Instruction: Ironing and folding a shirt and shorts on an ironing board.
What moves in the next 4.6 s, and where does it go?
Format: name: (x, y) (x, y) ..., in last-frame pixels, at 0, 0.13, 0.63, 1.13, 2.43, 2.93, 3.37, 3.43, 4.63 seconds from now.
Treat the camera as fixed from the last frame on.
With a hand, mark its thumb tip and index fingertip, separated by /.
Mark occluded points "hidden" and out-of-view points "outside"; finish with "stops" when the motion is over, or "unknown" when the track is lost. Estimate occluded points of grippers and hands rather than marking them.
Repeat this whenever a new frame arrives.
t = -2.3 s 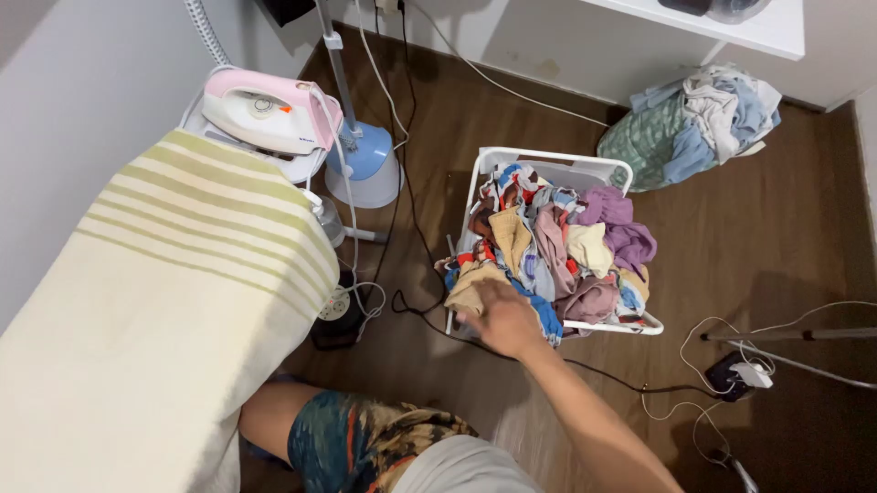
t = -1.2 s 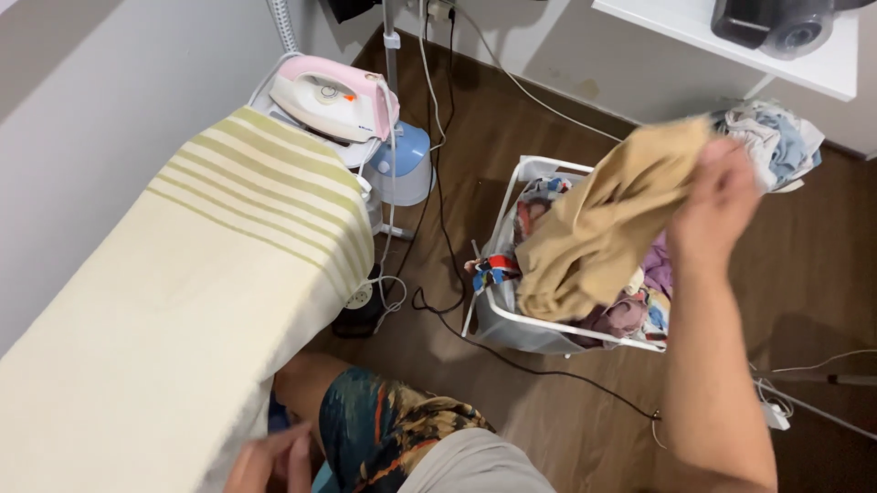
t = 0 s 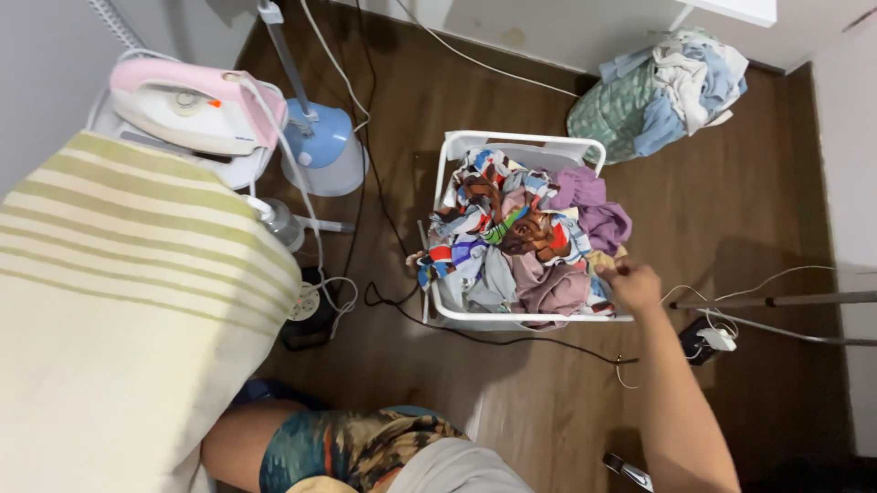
tan knit sleeveless shirt: (606, 260) (597, 245) hidden hidden outside outside outside outside outside

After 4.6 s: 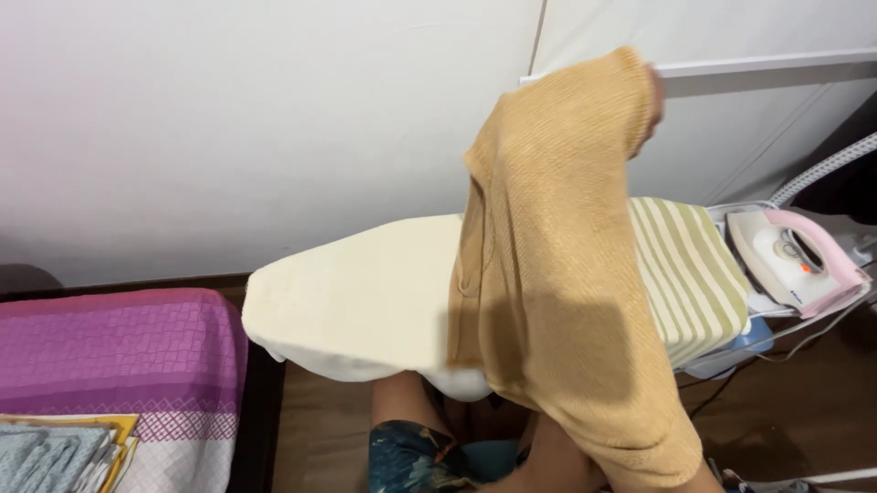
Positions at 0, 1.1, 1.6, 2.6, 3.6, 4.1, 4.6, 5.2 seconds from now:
tan knit sleeveless shirt: (569, 260) (579, 341) (562, 321) (485, 266) (651, 185) (601, 258) (481, 299) (518, 264)
left hand: (470, 314)/(475, 288) (448, 369)/(474, 346) (314, 247)/(332, 238) (402, 140)/(392, 169) (567, 250)/(557, 229) (467, 176)/(430, 197) (596, 140)/(509, 115) (342, 171)/(315, 145)
right hand: (515, 152)/(499, 132) (719, 313)/(679, 313) (838, 226)/(780, 222) unknown

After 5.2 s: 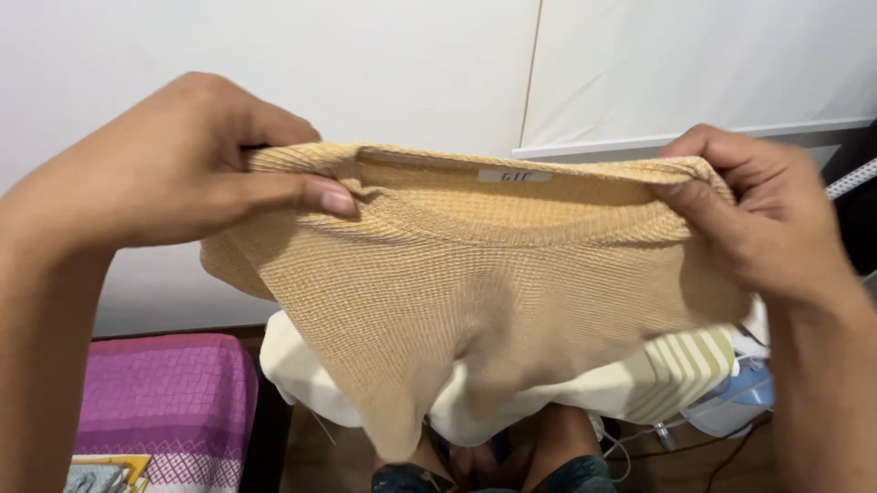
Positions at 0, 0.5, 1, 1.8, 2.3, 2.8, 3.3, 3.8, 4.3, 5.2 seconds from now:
tan knit sleeveless shirt: (480, 281) (478, 279) (496, 303) (458, 327) (475, 322) stops
clear spray bottle with white nozzle: hidden hidden hidden hidden (704, 364) (781, 400) (470, 455) (574, 428) (539, 479) (706, 379)
left hand: (341, 208)/(320, 188) (248, 187)/(247, 192) (380, 237)/(360, 240) (371, 455)/(361, 441) (362, 455)/(343, 413) (376, 457)/(357, 433) (383, 448)/(370, 425) (323, 464)/(315, 444) (342, 433)/(344, 414) (335, 398)/(329, 383)

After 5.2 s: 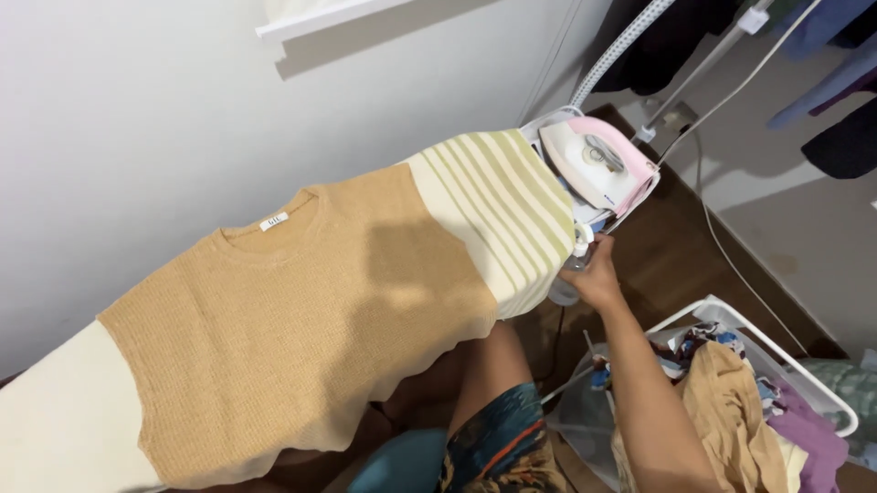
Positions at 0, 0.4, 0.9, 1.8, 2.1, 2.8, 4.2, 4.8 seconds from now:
tan knit sleeveless shirt: (302, 329) (331, 330) (355, 324) (344, 322) (349, 324) (295, 340) stops
pink and white iron: (599, 162) (599, 162) (599, 162) (599, 162) (599, 162) (599, 162) (410, 290) (246, 363)
left hand: (177, 468)/(160, 456) (191, 367)/(152, 347) (340, 236)/(332, 227) (190, 446)/(143, 461) (241, 477)/(220, 473) unknown
right hand: (556, 269)/(588, 237) (536, 246)/(556, 213) (366, 216)/(361, 184) (512, 285)/(538, 268) (507, 327)/(517, 314) (573, 218)/(601, 193) (415, 253)/(446, 227) (280, 332)/(313, 315)

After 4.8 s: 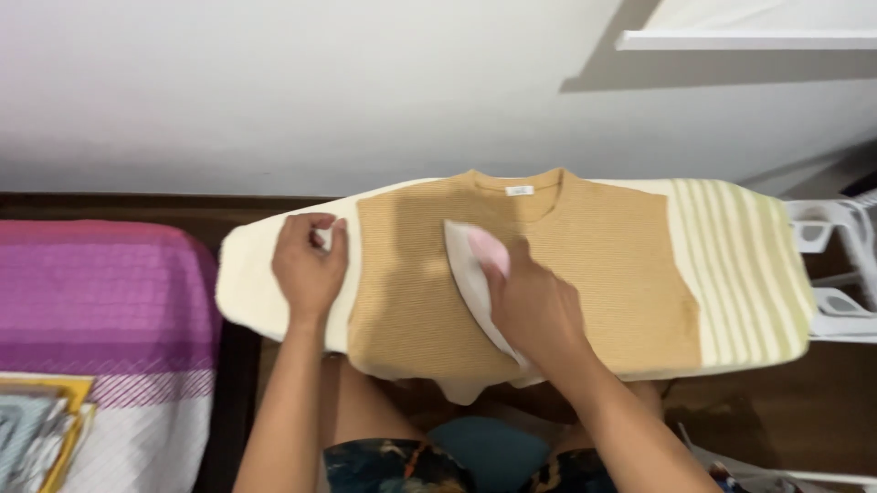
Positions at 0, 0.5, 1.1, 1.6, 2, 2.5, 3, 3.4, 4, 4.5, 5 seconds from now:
tan knit sleeveless shirt: (521, 285) (521, 285) (521, 285) (521, 285) (521, 285) (521, 285) (516, 293) (537, 289) (573, 242) (532, 284) (532, 284)
pink and white iron: (491, 288) (376, 284) (557, 285) (584, 314) (415, 343) (716, 283) (824, 281) (824, 281) (824, 281) (824, 281) (754, 273)
left hand: (339, 220)/(329, 223) (308, 217)/(308, 215) (449, 262)/(429, 207) (391, 258)/(377, 217) (296, 276)/(304, 250) (447, 299)/(412, 235) (389, 209)/(372, 185) (387, 202)/(372, 200) (335, 65)/(309, 55) (367, 172)/(342, 138) (371, 311)/(354, 317)
right hand: (490, 269)/(515, 268) (379, 257)/(412, 234) (561, 257)/(586, 251) (575, 278)/(608, 270) (382, 327)/(409, 290) (703, 244)/(746, 251) (648, 201)/(663, 174) (691, 209)/(697, 209) outside (694, 147)/(748, 127) (767, 262)/(767, 260)

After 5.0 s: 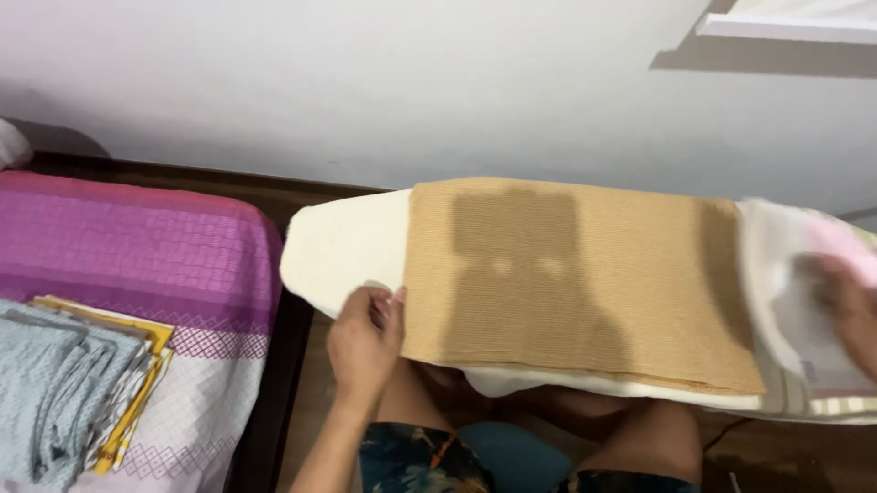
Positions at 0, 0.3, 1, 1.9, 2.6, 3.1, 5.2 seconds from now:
tan knit sleeveless shirt: (575, 288) (575, 288) (575, 288) (575, 288) (575, 288) (575, 288) (589, 209)
pink and white iron: (809, 288) (482, 243) (445, 332) (601, 318) (705, 349) (804, 288) outside
left hand: (402, 292)/(386, 296) (404, 341)/(391, 351) (369, 353)/(377, 351) (481, 289)/(457, 224) (475, 294)/(451, 229) (411, 355)/(402, 290) (352, 239)/(377, 215)
right hand: (835, 284)/(836, 282) (477, 222)/(502, 200) (429, 328)/(458, 294) (575, 311)/(603, 298) (688, 368)/(706, 339) (794, 263)/(859, 274) unknown

